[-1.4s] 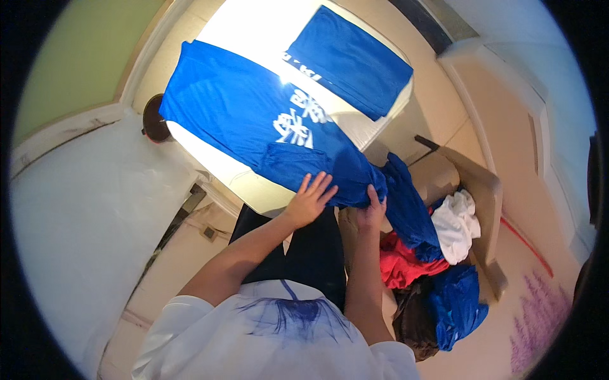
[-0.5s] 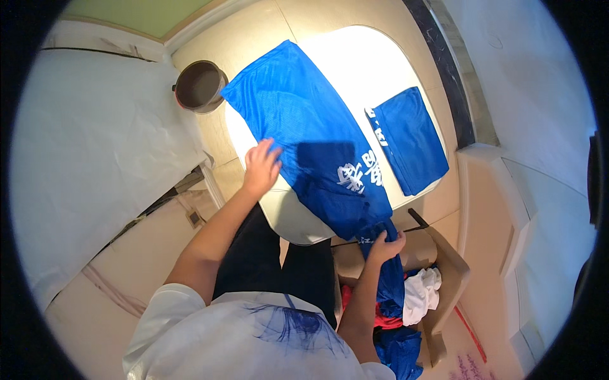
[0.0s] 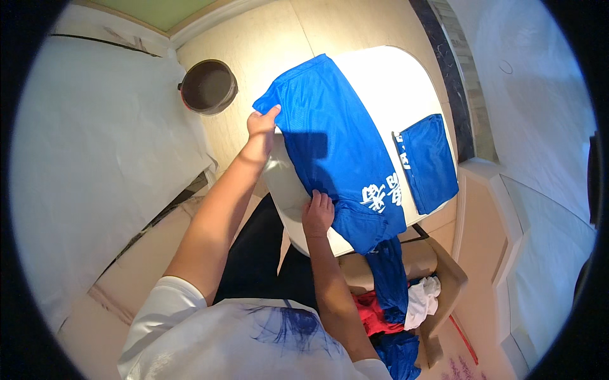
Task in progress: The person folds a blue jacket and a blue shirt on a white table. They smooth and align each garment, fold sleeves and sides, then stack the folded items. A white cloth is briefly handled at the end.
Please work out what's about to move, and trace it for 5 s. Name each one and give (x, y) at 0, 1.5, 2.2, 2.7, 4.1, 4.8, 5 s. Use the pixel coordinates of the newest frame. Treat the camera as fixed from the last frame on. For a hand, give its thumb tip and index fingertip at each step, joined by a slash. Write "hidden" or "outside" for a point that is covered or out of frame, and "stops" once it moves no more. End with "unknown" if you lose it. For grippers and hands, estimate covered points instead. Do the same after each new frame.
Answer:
blue shirt with white lettering: (333, 157) (328, 157) (326, 166) (356, 191) (340, 165) (358, 177) (344, 168)
left hand: (277, 104)/(273, 110) (269, 91)/(267, 95) (338, 212)/(352, 204) (355, 231)/(369, 221) (377, 212)/(381, 200) (371, 217)/(381, 213) (365, 213)/(384, 209)
right hand: (310, 200)/(315, 189) (298, 167)/(316, 156) (369, 243)/(364, 235) (385, 259)/(391, 249) (343, 238)/(354, 241) (340, 230)/(360, 229) (328, 230)/(350, 230)

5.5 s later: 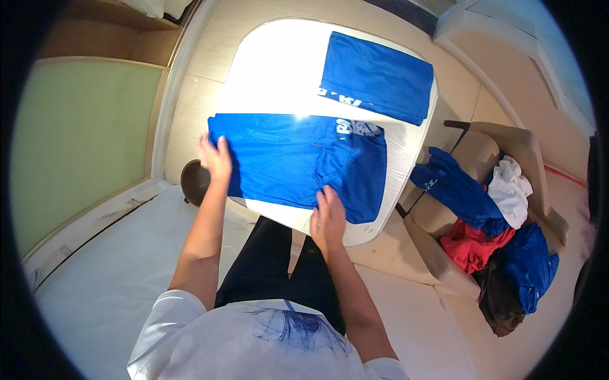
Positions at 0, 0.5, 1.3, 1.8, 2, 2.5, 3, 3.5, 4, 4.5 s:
blue shirt with white lettering: (297, 161) (285, 161) (306, 161) (324, 165) (326, 163) (322, 162) (315, 161) (315, 161) (316, 162) (298, 157)
left hand: (225, 138)/(211, 133) (219, 165)/(218, 163) (276, 187)/(274, 179) (257, 139)/(279, 121) (264, 136)/(281, 123) (289, 123)/(281, 118) (255, 122)/(259, 109) (292, 176)/(294, 150) (299, 202)/(303, 186) (314, 164)/(312, 157)
right hand: (318, 209)/(320, 193) (264, 204)/(259, 187) (275, 193)/(283, 180) (290, 188)/(292, 185) (293, 188)/(297, 185) (280, 189)/(283, 189) (266, 199)/(267, 199) (340, 205)/(356, 203) (370, 186)/(380, 187) (319, 190)/(326, 187)

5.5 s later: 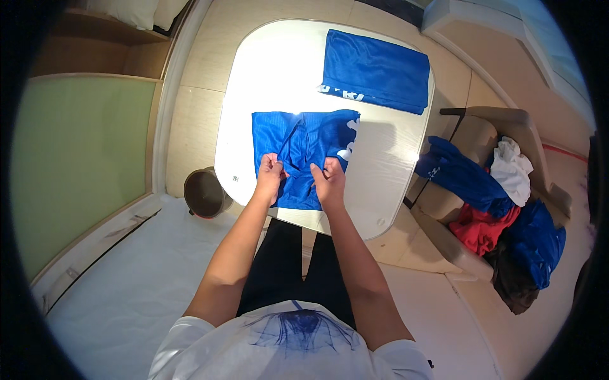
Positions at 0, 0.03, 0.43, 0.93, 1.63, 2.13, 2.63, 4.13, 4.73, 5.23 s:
left hand: (285, 159)/(283, 158) (283, 158)/(281, 157) (280, 158)/(280, 163) (285, 157)/(280, 157) (281, 149)/(275, 144) (282, 137)/(281, 134) (285, 137)/(284, 132) (268, 175)/(264, 173) (276, 192)/(269, 183) (279, 198)/(277, 189)
right hand: (311, 166)/(320, 166) (313, 166)/(321, 166) (313, 161)/(320, 160) (304, 169)/(311, 171) (298, 167)/(304, 160) (297, 151)/(302, 147) (286, 157)/(288, 153) (286, 198)/(288, 189) (282, 187)/(284, 182) (284, 202)/(282, 195)

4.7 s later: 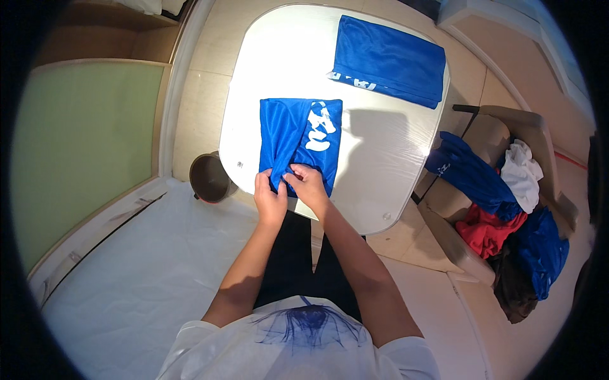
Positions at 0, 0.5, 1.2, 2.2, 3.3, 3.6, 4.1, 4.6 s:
blue shirt with white lettering: (300, 145) (298, 144) (299, 146) (298, 145) (308, 154) (309, 153) (294, 160) (299, 155)
left hand: (280, 181)/(273, 172) (282, 188)/(281, 178) (315, 170)/(308, 165) (326, 120)/(325, 112) (299, 193)/(285, 188) (309, 190)/(302, 188) (301, 189)/(295, 186) (297, 187)/(288, 186)
right hand: (287, 176)/(288, 171) (288, 192)/(286, 184) (334, 154)/(334, 142) (332, 119)/(332, 103) (314, 179)/(306, 169) (295, 182)/(292, 177) (291, 189)/(289, 187) (294, 195)/(290, 190)

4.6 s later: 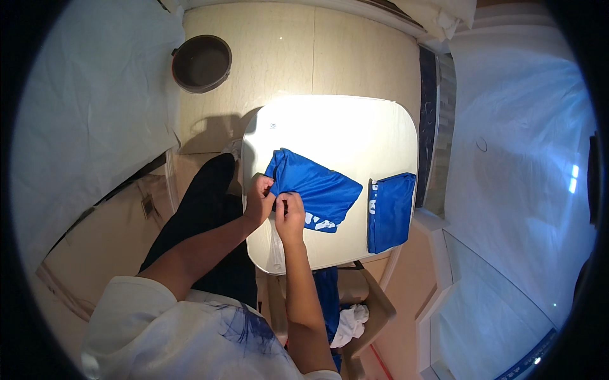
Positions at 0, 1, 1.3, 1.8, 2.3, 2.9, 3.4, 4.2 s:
blue shirt with white lettering: (312, 187) (311, 188) (303, 187) (299, 187) (299, 187) (296, 194) stops
left hand: (274, 190)/(273, 183) (279, 201)/(271, 195) (272, 193)/(269, 187) (261, 195)/(264, 190) (305, 212)/(315, 206) (294, 225)/(295, 223) (267, 220)/(273, 216) (290, 202)/(300, 191)
right hand: (279, 199)/(283, 195) (292, 204)/(299, 194) (324, 221)/(337, 213) (324, 213)/(334, 207) (327, 225)/(330, 223) (318, 236)/(321, 234) (319, 219)/(324, 222) (321, 215)/(335, 207)

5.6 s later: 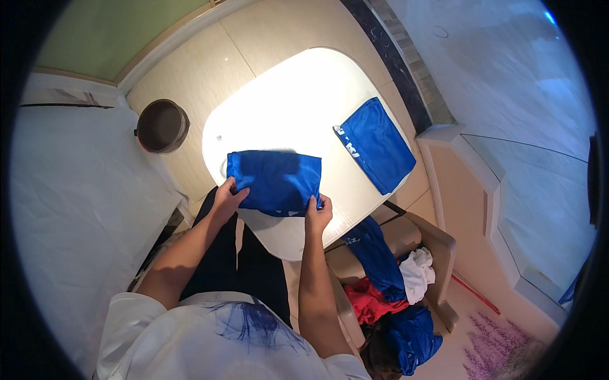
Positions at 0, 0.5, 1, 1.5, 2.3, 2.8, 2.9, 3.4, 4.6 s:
blue shirt with white lettering: (276, 181) (276, 181) (274, 179) (268, 181) (269, 183) (270, 186) (267, 186) (288, 195) (385, 151)
left hand: (250, 189)/(245, 188) (240, 197)/(246, 190) (241, 199)/(239, 197) (238, 206)/(231, 200) (282, 210)/(284, 205) (256, 207)/(252, 198) (242, 191)/(228, 180) (265, 196)/(265, 178) (369, 155)/(381, 143)
right hand: (313, 197)/(318, 196) (254, 204)/(259, 192) (254, 196)/(257, 191) (247, 200)/(248, 193) (311, 205)/(314, 201) (307, 201)/(317, 195) (297, 191)/(316, 187) (312, 207)/(323, 199) (376, 172)/(393, 165)

